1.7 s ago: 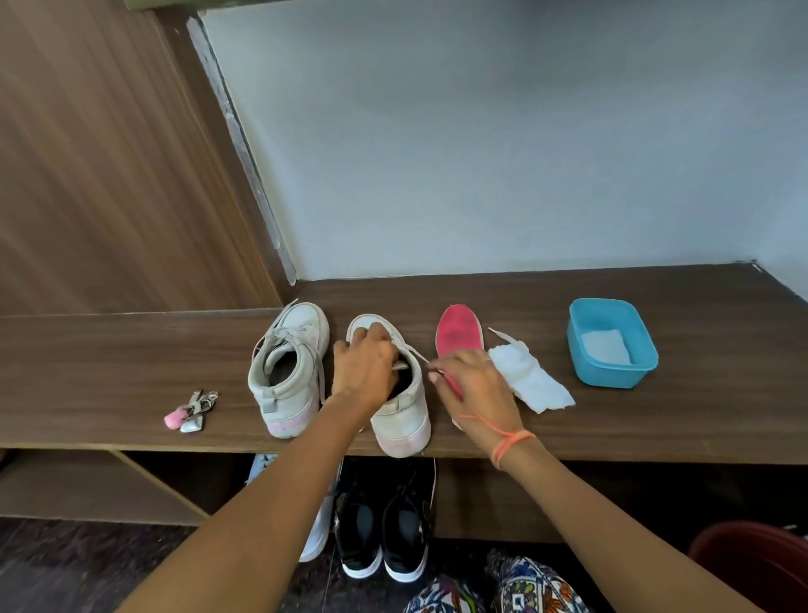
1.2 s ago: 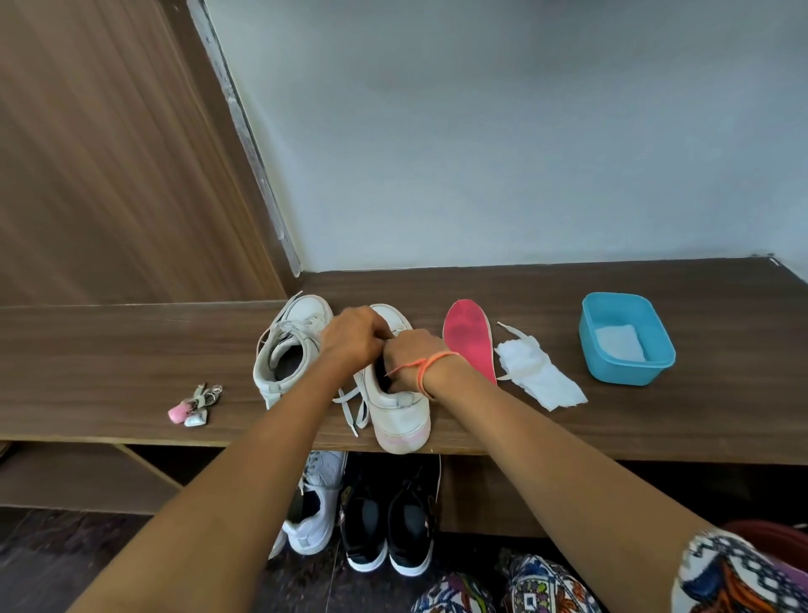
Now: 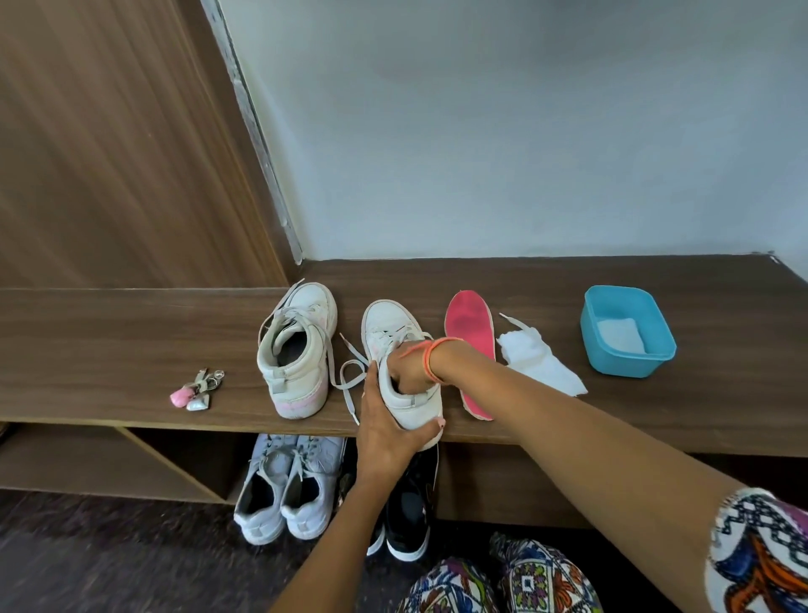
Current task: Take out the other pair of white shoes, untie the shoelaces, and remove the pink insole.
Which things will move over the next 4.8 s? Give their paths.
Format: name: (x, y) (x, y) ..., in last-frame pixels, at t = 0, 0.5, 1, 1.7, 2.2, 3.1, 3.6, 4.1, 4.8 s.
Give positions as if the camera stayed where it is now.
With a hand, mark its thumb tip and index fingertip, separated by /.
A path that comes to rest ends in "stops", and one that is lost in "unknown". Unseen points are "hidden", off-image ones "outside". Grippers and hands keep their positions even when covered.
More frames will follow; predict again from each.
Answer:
white sneaker with pink heel: (399, 367) (407, 364) (406, 365) (405, 368) (413, 371) (357, 353) stops
pink insole: (471, 348) (471, 348) (471, 348) (471, 348) (471, 348) (471, 348) (472, 355) (488, 336) (485, 336)
pink insole: hidden hidden (398, 361) (412, 351) (415, 353) (539, 295) (524, 336) (530, 343) (530, 343)
left hand: (447, 424)/(384, 360) (435, 418)/(391, 371) (428, 413)/(392, 385) (431, 416)/(388, 385) (444, 406)/(395, 392) (374, 399)/(326, 370) (442, 370)/(451, 341) (429, 367)/(419, 367) (299, 289)/(314, 282)

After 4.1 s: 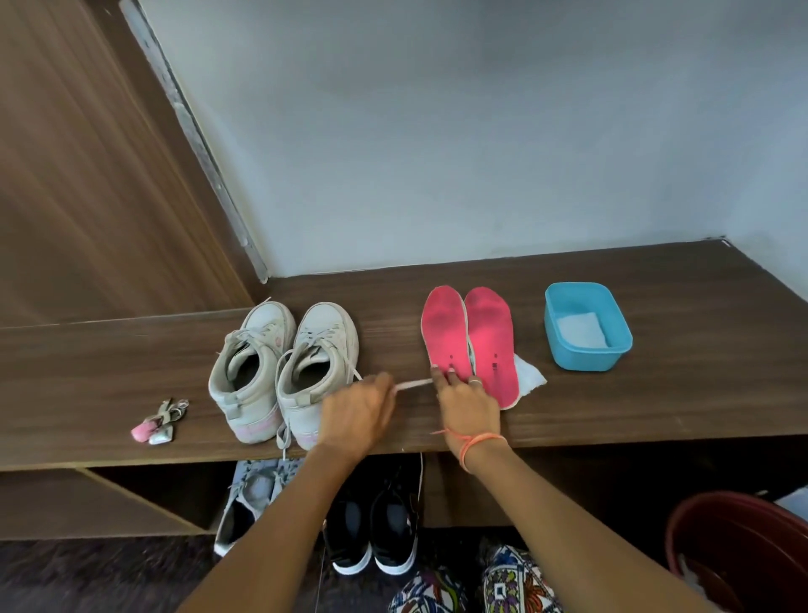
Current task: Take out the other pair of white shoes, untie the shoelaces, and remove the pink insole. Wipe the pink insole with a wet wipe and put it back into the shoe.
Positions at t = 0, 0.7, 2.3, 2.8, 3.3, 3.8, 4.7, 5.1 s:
pink insole: (447, 344) (444, 344) (420, 347) (421, 344) (421, 344) (419, 346) stops
white wet wipe: (528, 375) (528, 375) (506, 357) (467, 369) (455, 350) (429, 337) (418, 372) (417, 370)
left hand: (391, 379)/(382, 380) (246, 313)/(260, 304) (471, 399)/(461, 385) (463, 417)/(448, 367) (463, 418)/(453, 372) (461, 413)/(448, 375) (422, 401)/(412, 370) (422, 417)/(406, 358)
right hand: (449, 390)/(437, 357) (435, 388)/(437, 375) (499, 345)/(504, 350) (481, 382)/(467, 374) (466, 358)/(462, 354) (440, 365)/(436, 356) (423, 391)/(419, 379) (426, 377)/(421, 370)

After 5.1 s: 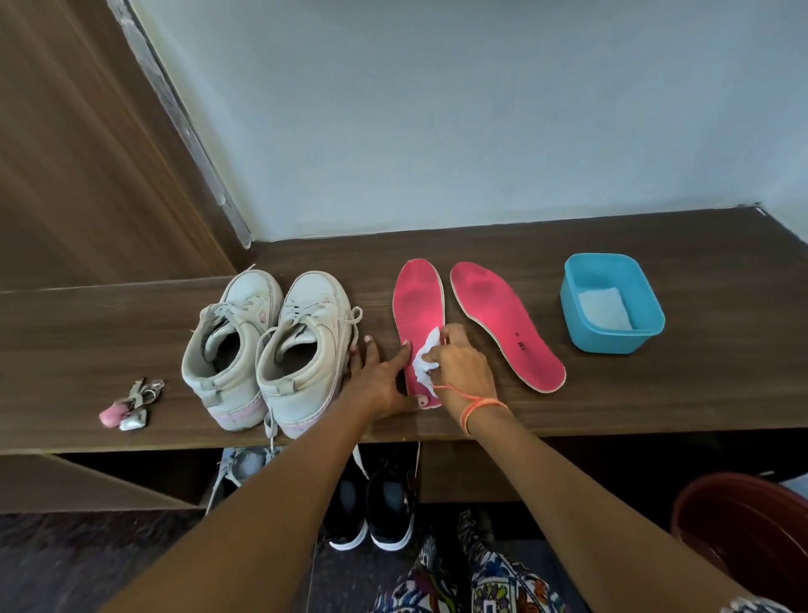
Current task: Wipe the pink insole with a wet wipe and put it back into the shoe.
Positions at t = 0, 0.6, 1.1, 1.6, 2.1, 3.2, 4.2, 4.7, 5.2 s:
white wet wipe: (427, 359) (427, 375) (428, 379) (431, 345) (435, 308) (410, 369) (398, 323) (400, 317) (404, 330)
left hand: (426, 401)/(407, 336) (421, 396)/(411, 333) (420, 395)/(412, 333) (426, 398)/(412, 333) (427, 397)/(411, 332) (410, 392)/(401, 330) (424, 397)/(400, 331) (427, 394)/(392, 341) (428, 409)/(390, 358)
right hand: (431, 359)/(425, 349) (436, 372)/(430, 355) (437, 418)/(434, 393) (446, 338)/(436, 327) (442, 303)/(444, 302) (415, 359)/(417, 360) (408, 320)/(409, 332) (409, 309)/(412, 322) (417, 322)/(410, 324)

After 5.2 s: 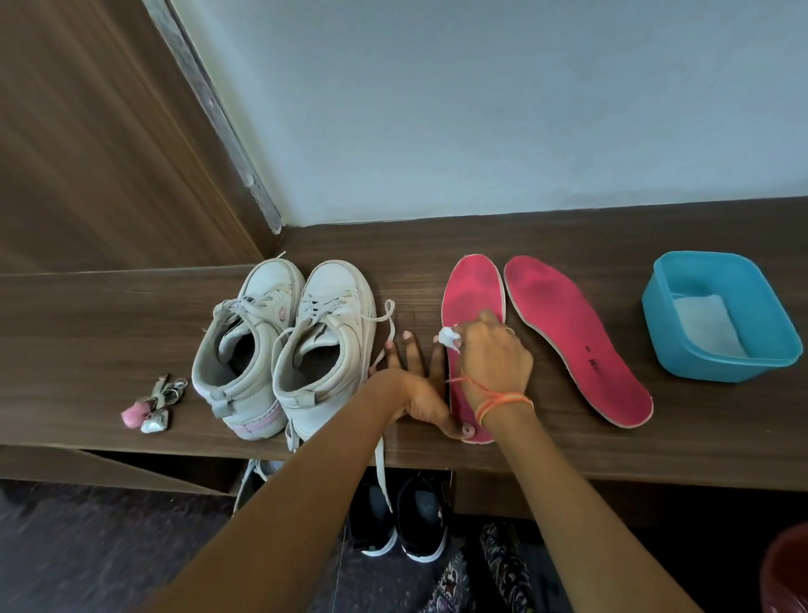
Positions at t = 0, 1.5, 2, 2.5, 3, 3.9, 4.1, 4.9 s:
white wet wipe: (448, 337) (455, 292) (460, 319) (471, 277) (477, 299) (470, 367) (469, 374) (471, 383)
right hand: (465, 329)/(455, 330) (484, 288)/(479, 282) (490, 322)/(478, 315) (494, 280)/(490, 277) (498, 296)/(499, 297) (489, 371)/(482, 361) (486, 367)/(482, 362) (486, 377)/(484, 371)

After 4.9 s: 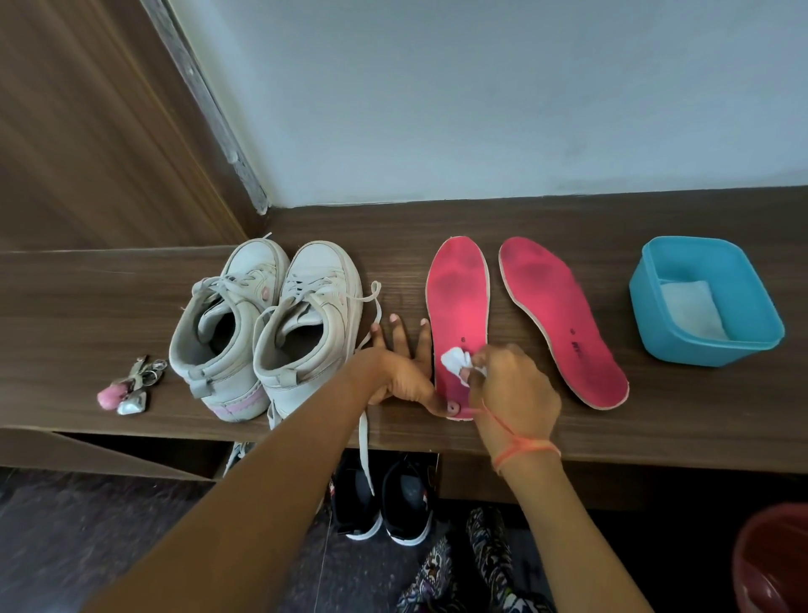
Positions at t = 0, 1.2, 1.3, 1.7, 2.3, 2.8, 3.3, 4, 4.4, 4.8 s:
white sneaker with pink heel: (226, 330) (226, 330) (226, 330) (226, 330) (226, 330) (226, 330) (234, 332) (287, 353) stops
white sneaker with pink heel: (309, 331) (309, 331) (309, 331) (309, 331) (309, 331) (317, 339) (366, 326) stops
pink insole: (458, 324) (465, 328) (467, 328) (461, 327) (455, 304) (413, 284) (291, 328) (306, 344) (235, 362) (236, 371)
white wet wipe: (456, 361) (462, 320) (473, 286) (533, 341) (541, 362) stops
left hand: (465, 406)/(422, 339) (467, 407)/(421, 335) (466, 410)/(422, 333) (466, 411)/(424, 324) (391, 351)/(416, 327) (353, 367)/(338, 340) (214, 376)/(218, 346) (258, 305)/(237, 298) (266, 303)/(237, 292) (251, 302)/(241, 277)
right hand: (473, 359)/(471, 354) (490, 316)/(487, 310) (497, 288)/(495, 285) (552, 355)/(558, 336) (430, 356)/(471, 322) (420, 298)/(408, 324) (328, 341)/(353, 372) (335, 349)/(366, 360) (287, 318)/(290, 322) (237, 329)/(226, 326)

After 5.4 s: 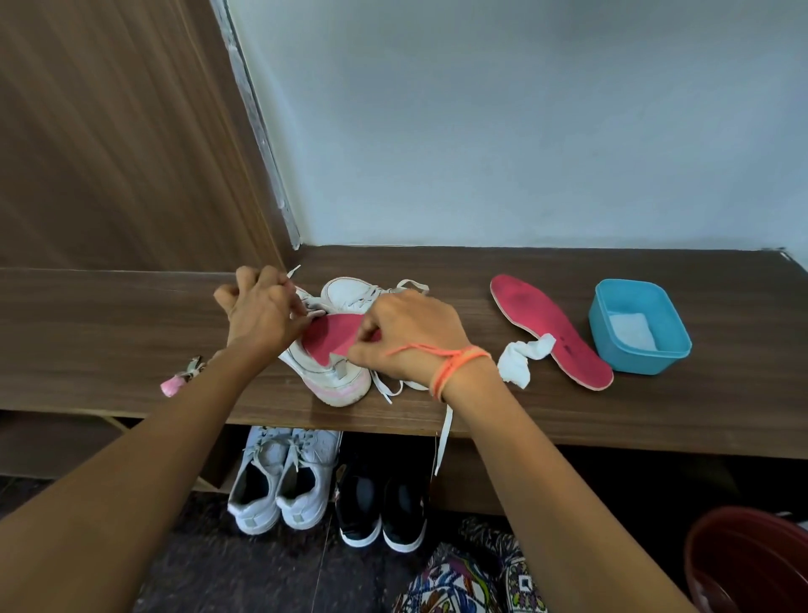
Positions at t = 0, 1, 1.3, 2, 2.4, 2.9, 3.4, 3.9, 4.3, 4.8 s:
white sneaker with pink heel: (322, 355) (317, 351) (315, 347) (314, 356) (312, 355) (313, 351) (303, 338) (293, 349) stops
pink insole: (341, 336) (320, 334) hidden hidden hidden hidden hidden hidden hidden hidden
pink insole: (553, 329) (553, 329) (553, 329) (553, 329) (553, 329) (553, 329) (553, 329) (553, 329) (553, 329) (530, 350)
left hand: (309, 316)/(297, 310) (305, 313)/(295, 311) (308, 313)/(297, 313) (304, 318)/(300, 316) (305, 314)/(302, 312) (305, 313)/(302, 312) (292, 321)/(299, 315) (276, 324)/(277, 311) (394, 316)/(406, 289) (505, 384)/(505, 349)
right hand: (338, 340)/(350, 342) (336, 327)/(336, 324) (310, 345)/(318, 331) (308, 339)/(314, 338) (316, 353)/(321, 346) (315, 386)/(323, 338) (290, 379)/(293, 360) (365, 329)/(353, 322) (514, 371)/(524, 352) (559, 352)/(552, 348)

